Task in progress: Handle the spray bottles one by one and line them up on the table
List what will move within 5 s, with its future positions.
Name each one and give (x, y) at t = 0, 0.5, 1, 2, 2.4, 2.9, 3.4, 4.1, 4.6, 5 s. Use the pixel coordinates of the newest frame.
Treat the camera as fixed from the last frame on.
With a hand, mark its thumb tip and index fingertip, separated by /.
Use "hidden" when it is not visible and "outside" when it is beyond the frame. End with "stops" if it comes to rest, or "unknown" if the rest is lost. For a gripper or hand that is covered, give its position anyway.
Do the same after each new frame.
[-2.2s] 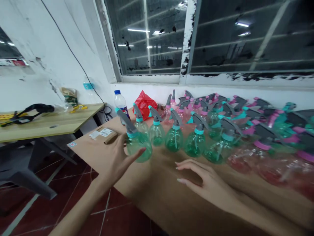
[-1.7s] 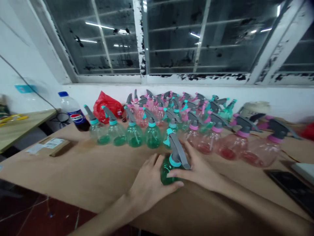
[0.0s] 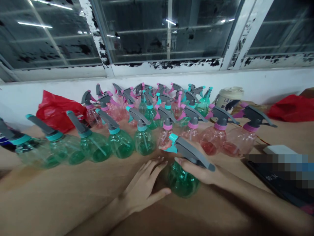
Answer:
green spray bottle: (184, 174) (183, 172) (182, 171) (181, 170) (180, 169) (179, 169) (180, 169) stops

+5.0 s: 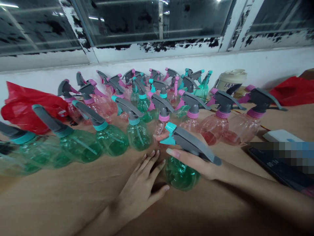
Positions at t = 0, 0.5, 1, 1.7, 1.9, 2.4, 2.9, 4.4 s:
green spray bottle: (183, 167) (183, 168) (183, 168) (183, 168) (183, 168) (183, 168) (185, 170) outside
left hand: (167, 187)/(165, 161) (167, 186)/(165, 161) (167, 186)/(165, 161) (167, 185)/(164, 161) (167, 186)/(164, 161) (167, 186)/(164, 161) (166, 186)/(164, 161) outside/(49, 215)
right hand: (169, 152)/(164, 146) (169, 154)/(165, 146) (169, 154)/(163, 144) (168, 154)/(165, 143) (168, 153)/(170, 149) (168, 154)/(163, 144) (169, 156)/(166, 150) outside

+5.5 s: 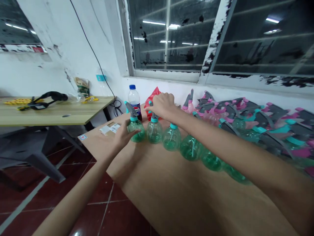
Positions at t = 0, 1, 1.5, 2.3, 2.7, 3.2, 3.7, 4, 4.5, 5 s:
green spray bottle: (136, 128) (141, 119) stops
green spray bottle: (154, 128) (160, 144) (244, 200) (295, 224) outside outside outside outside stops
left hand: (139, 130)/(133, 121) (141, 138)/(140, 131) outside/(247, 186) outside/(306, 205) outside/(281, 199) outside/(282, 206) outside/(278, 204) unknown
right hand: (146, 108)/(155, 105) (157, 122)/(164, 123) (290, 197)/(291, 195) outside/(306, 189) outside outside outside outside outside outside

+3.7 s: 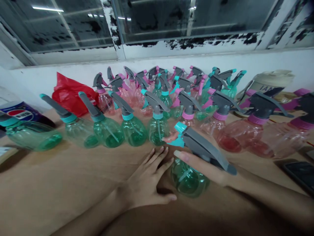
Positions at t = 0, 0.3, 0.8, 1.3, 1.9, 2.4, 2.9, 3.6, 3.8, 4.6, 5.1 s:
green spray bottle: (190, 172) (190, 173) (190, 173) (189, 173) (192, 173) (191, 174) (191, 174) (194, 175) (194, 176) (194, 176) (195, 184)
right hand: (176, 156)/(172, 148) (177, 158)/(169, 141) (177, 158)/(167, 137) (175, 157)/(173, 153) (177, 161)/(167, 141) (178, 161)/(169, 139) (176, 159)/(172, 152) (180, 161)/(169, 144) (179, 162)/(170, 144) (179, 162)/(174, 152) (181, 173)/(172, 162)

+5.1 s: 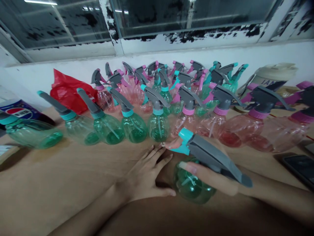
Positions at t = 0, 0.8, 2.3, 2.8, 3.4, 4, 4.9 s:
green spray bottle: (195, 178) (196, 177) (196, 170) (196, 171) (157, 184) (32, 198) (52, 140)
green spray bottle: (79, 127) (79, 127) (79, 127) (79, 127) (79, 127) (79, 127) (65, 137)
right hand: (182, 167)/(172, 156) (181, 163)/(167, 144) (184, 158)/(172, 139) (182, 159)/(169, 139) (131, 179)/(126, 154) outside/(15, 159) (48, 115)/(63, 112)

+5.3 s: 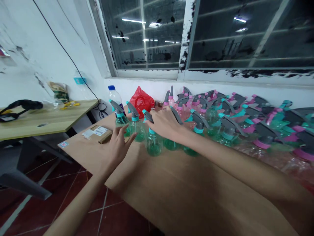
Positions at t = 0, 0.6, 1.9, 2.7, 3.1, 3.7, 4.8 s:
green spray bottle: (154, 140) (198, 173) (278, 191) (281, 192) (280, 191) (276, 190) (279, 191)
left hand: (136, 134)/(131, 126) (207, 194)/(195, 162) (247, 222)/(245, 174) (254, 229)/(250, 176) (251, 225)/(247, 175) (247, 219)/(246, 176) (252, 218)/(239, 179)
right hand: (147, 120)/(152, 120) (209, 173)/(205, 149) (279, 171)/(268, 158) (281, 166)/(278, 172) (280, 171)/(265, 154) (280, 170)/(277, 174) (281, 169)/(264, 162)

